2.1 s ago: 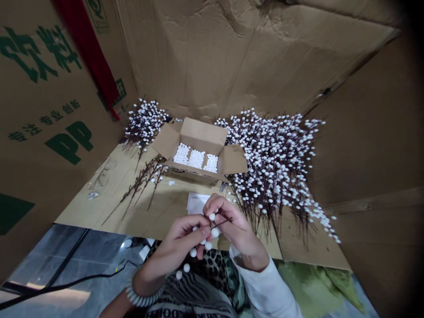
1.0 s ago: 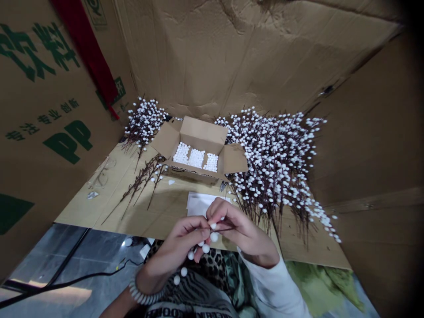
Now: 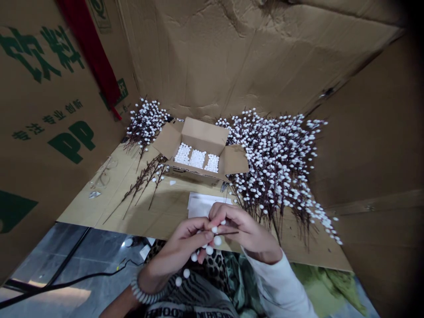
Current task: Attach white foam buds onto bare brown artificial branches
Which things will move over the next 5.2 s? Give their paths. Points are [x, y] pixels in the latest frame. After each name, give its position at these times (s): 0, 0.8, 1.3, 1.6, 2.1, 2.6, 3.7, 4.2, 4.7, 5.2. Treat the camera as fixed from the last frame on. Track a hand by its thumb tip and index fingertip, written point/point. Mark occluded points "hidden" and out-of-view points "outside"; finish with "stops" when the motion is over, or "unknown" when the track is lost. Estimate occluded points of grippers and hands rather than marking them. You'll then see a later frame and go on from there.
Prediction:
brown branch with white buds: [203, 247] [232, 219] [323, 193] [315, 183] [307, 197] hidden hidden hidden hidden hidden
bare brown branch: hidden hidden hidden hidden hidden [136, 178] [131, 179] [140, 172] [168, 208] [167, 209]
bare brown branch: [131, 191] [131, 191] [131, 191] [131, 191] [135, 184] [109, 170] [111, 181] [130, 179] stops
left hand: [217, 231]/[214, 242] [232, 210]/[222, 189] [168, 193]/[159, 190] [139, 185]/[133, 180] [133, 190]/[132, 187] [112, 185]/[112, 184] [124, 201]/[119, 199] [135, 204]/[140, 187] [171, 238]/[167, 215] [178, 243]/[183, 240]
right hand: [216, 228]/[211, 231] [230, 231]/[230, 246] [322, 216]/[319, 221] [316, 200]/[313, 203] [312, 199]/[312, 204] unknown

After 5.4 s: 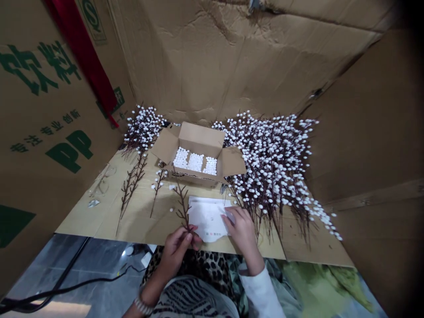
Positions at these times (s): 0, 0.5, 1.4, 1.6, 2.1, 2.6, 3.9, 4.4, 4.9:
bare brown branch: [184, 206] [193, 196] [194, 195] [189, 194] [213, 186] [222, 186] stops
small white paper strip: hidden [216, 211] [213, 216] [216, 218] [234, 215] [239, 212] [230, 215] [239, 201] [244, 190]
left hand: [192, 232]/[196, 233] [200, 226]/[204, 229] [200, 225]/[203, 233] [197, 224]/[201, 224] [202, 223]/[210, 217] [210, 224]/[215, 221] [205, 222]/[217, 228] [204, 223]/[217, 231] [203, 224]/[216, 234]
right hand: [225, 213]/[223, 210] [224, 214]/[218, 214] [217, 217]/[213, 222] [219, 220]/[216, 224] [239, 217]/[238, 217] [244, 216]/[242, 214] [237, 217]/[232, 219] [244, 203]/[241, 202] [250, 194]/[249, 192]

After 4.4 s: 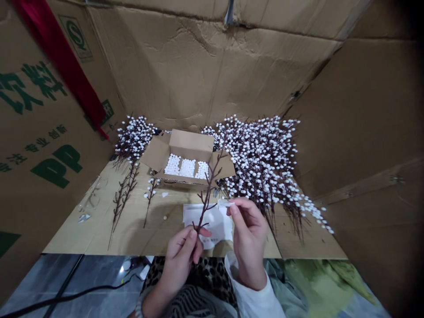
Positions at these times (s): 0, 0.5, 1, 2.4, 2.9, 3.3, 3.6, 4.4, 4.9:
bare brown branch: [209, 190] [210, 192] [211, 192] [216, 198] stops
small white paper strip: [226, 204] [230, 193] [237, 191] [256, 178] [262, 175] [254, 170] [258, 169] [255, 171] [254, 181]
left hand: [194, 229]/[208, 236] [194, 230]/[208, 240] [194, 231]/[206, 243] [196, 234]/[208, 247] [196, 235]/[207, 248] [196, 235]/[208, 246] [195, 235]/[208, 248] [195, 237]/[206, 240] [196, 237]/[206, 238]
right hand: [231, 206]/[228, 205] [236, 197]/[235, 195] [239, 195]/[239, 193] [263, 182]/[261, 181] [268, 179]/[264, 179] [264, 174]/[262, 173] [266, 174]/[263, 174] [263, 178]/[262, 176] [266, 185]/[264, 186]

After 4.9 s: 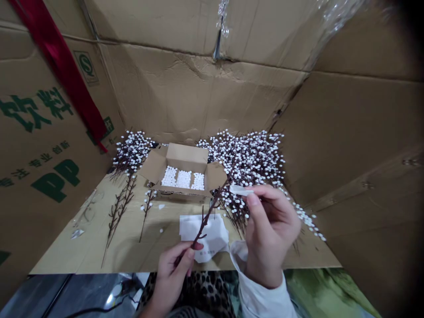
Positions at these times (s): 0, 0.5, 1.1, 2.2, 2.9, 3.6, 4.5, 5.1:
bare brown branch: [213, 206] [214, 206] [212, 204] [211, 204] [211, 207] [208, 206] [163, 203] [147, 197]
small white paper strip: [240, 190] [244, 191] [246, 201] [223, 219] [218, 225] [213, 234] [208, 219] hidden
left hand: [192, 246]/[202, 248] [197, 247]/[202, 246] [197, 246]/[201, 246] [195, 246]/[201, 247] [196, 248]/[201, 247] [192, 247]/[202, 250] [154, 239]/[165, 239] [146, 238]/[153, 233]
right hand: [250, 193]/[248, 193] [252, 194]/[252, 195] [255, 203]/[252, 202] [233, 221]/[229, 225] [229, 226]/[225, 230] [224, 232]/[219, 235] [216, 221]/[212, 222] [179, 235]/[173, 233]

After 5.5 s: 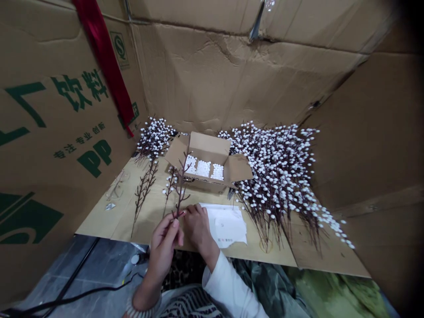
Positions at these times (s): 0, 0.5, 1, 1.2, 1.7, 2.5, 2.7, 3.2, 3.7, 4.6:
bare brown branch: [182, 183] [203, 175] [234, 182] [235, 185] [250, 188] [249, 190] [249, 190] [248, 191] [249, 191] [252, 197]
white foam bud: [196, 212] [216, 210] [231, 217] [231, 217] [229, 216] [229, 218] [229, 218] [228, 218] [228, 218] [232, 223]
left hand: [178, 219]/[184, 215] [198, 217]/[200, 215] [219, 217]/[217, 215] [217, 217]/[218, 217] [218, 219]/[221, 219] [218, 221]/[221, 220] [218, 220]/[221, 220] [217, 221]/[220, 220] [217, 220]/[219, 219] [222, 224]/[226, 223]
right hand: [185, 217]/[181, 219] [214, 211]/[212, 210] [230, 220]/[233, 217] [230, 221]/[230, 217] [228, 221]/[229, 218] [229, 221]/[228, 221] [229, 220]/[227, 222] [228, 221]/[226, 223] [226, 220]/[226, 217] [230, 222]/[229, 225]

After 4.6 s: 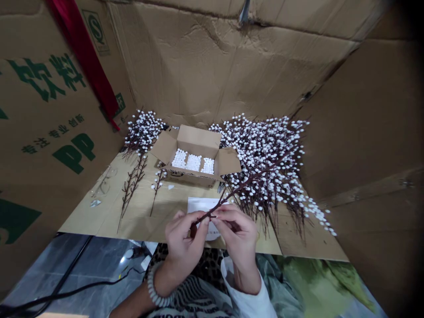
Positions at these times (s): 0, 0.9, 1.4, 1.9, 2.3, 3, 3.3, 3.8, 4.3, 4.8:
bare brown branch: [235, 190] [234, 190] [238, 196] [231, 186] [213, 179] [180, 168] [182, 166] [204, 170] [237, 200] [248, 212]
white foam bud: [213, 217] [213, 217] [214, 218] [211, 215] [197, 212] [174, 207] [176, 207] [189, 215] [210, 234] [222, 242]
white foam bud: hidden hidden hidden hidden hidden hidden hidden hidden [219, 209] [229, 221]
left hand: [204, 218]/[208, 216] [203, 218]/[207, 219] [205, 220]/[209, 219] [204, 219]/[207, 215] [193, 207]/[197, 204] [171, 200]/[174, 199] [172, 199]/[177, 201] [189, 203]/[194, 211] [219, 225]/[217, 236] [231, 231]/[227, 241]
right hand: [212, 215]/[210, 218] [211, 219]/[211, 213] [213, 219]/[212, 219] [211, 217]/[210, 216] [214, 210]/[209, 204] [189, 166]/[189, 161] [192, 161]/[192, 156] [207, 144]/[208, 153] [217, 192]/[218, 206] [226, 201]/[228, 217]

